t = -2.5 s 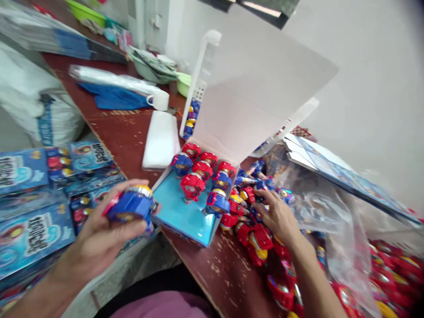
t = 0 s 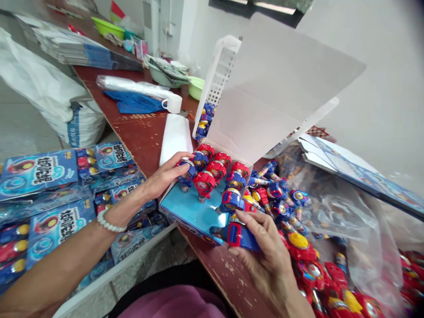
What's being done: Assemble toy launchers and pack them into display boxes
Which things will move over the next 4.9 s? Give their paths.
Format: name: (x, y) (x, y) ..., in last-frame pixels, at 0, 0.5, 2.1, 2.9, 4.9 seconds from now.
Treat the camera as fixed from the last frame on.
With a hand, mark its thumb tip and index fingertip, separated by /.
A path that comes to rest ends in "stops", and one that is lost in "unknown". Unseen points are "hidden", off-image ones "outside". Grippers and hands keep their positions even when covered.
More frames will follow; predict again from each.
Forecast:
blue toy launcher: (187, 172) (196, 180) (192, 175) stops
blue toy launcher: (238, 235) (227, 224) (237, 221) stops
red toy launcher: hidden hidden (272, 258) (208, 204) (209, 210)
left hand: (190, 168)/(195, 158) (197, 178)/(204, 176) (239, 281)/(238, 246) (170, 205)/(172, 191) unknown
right hand: (234, 241)/(239, 209) (222, 230)/(223, 204) (280, 278)/(291, 220) (199, 212)/(195, 187) (338, 228)/(355, 208)

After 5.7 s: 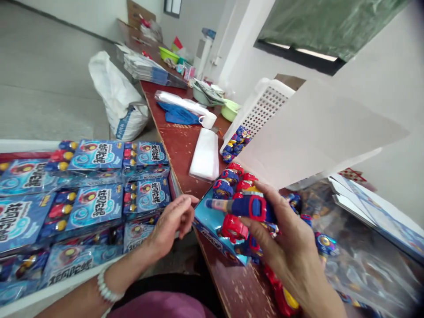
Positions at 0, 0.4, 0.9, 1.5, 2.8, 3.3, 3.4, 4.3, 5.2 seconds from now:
blue toy launcher: (248, 208) (219, 207) (213, 208) (219, 205) stops
blue cardboard display box: (232, 216) (232, 216) (232, 216) (232, 216) (247, 213) (250, 215) (247, 215) (237, 205) (236, 208)
left hand: (191, 201)/(199, 206) (192, 203)/(195, 204) (195, 205)/(198, 205) (197, 203)/(199, 195) (267, 140)/(257, 119) (261, 166)/(261, 144) (261, 167)/(263, 142) (229, 170)/(236, 162) (232, 178)/(237, 159)
right hand: (243, 221)/(249, 188) (215, 214)/(214, 188) (208, 212)/(211, 186) (239, 216)/(245, 192) (388, 164)/(345, 161) (320, 219)/(310, 190) (312, 212)/(311, 187) (280, 219)/(284, 202) (281, 221)/(283, 205)

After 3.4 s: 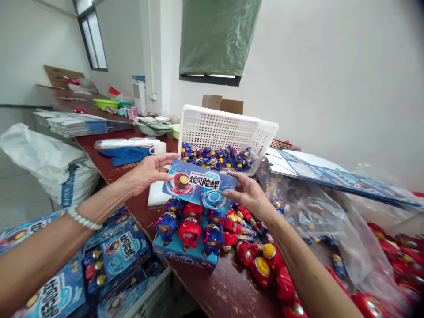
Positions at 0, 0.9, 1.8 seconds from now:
left hand: (178, 178)/(181, 158) (168, 189)/(174, 179) (174, 194)/(173, 177)
right hand: (224, 193)/(224, 174) (221, 208)/(219, 194) (220, 209)/(219, 196)

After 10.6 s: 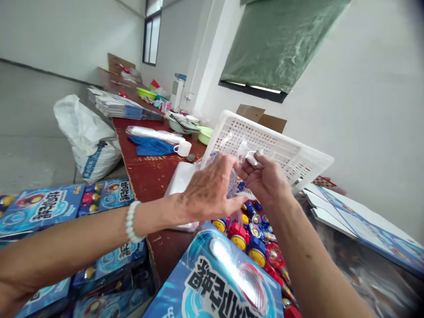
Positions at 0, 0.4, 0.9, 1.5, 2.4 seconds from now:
clear plastic bag: (235, 177) (252, 184) (260, 203) (288, 236) (287, 226)
left hand: (248, 195)/(238, 166) (234, 162)/(239, 153) (264, 178)/(272, 183) (289, 182)/(281, 174) (245, 185)/(248, 193)
right hand: (255, 153)/(255, 153) (288, 146)/(288, 151) (296, 201)/(299, 178) (316, 222)/(320, 204) (332, 224)/(335, 233)

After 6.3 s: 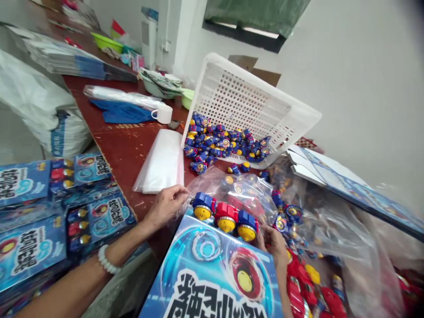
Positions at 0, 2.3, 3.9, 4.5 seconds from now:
clear plastic bag: (232, 196) hidden (270, 254) (248, 239)

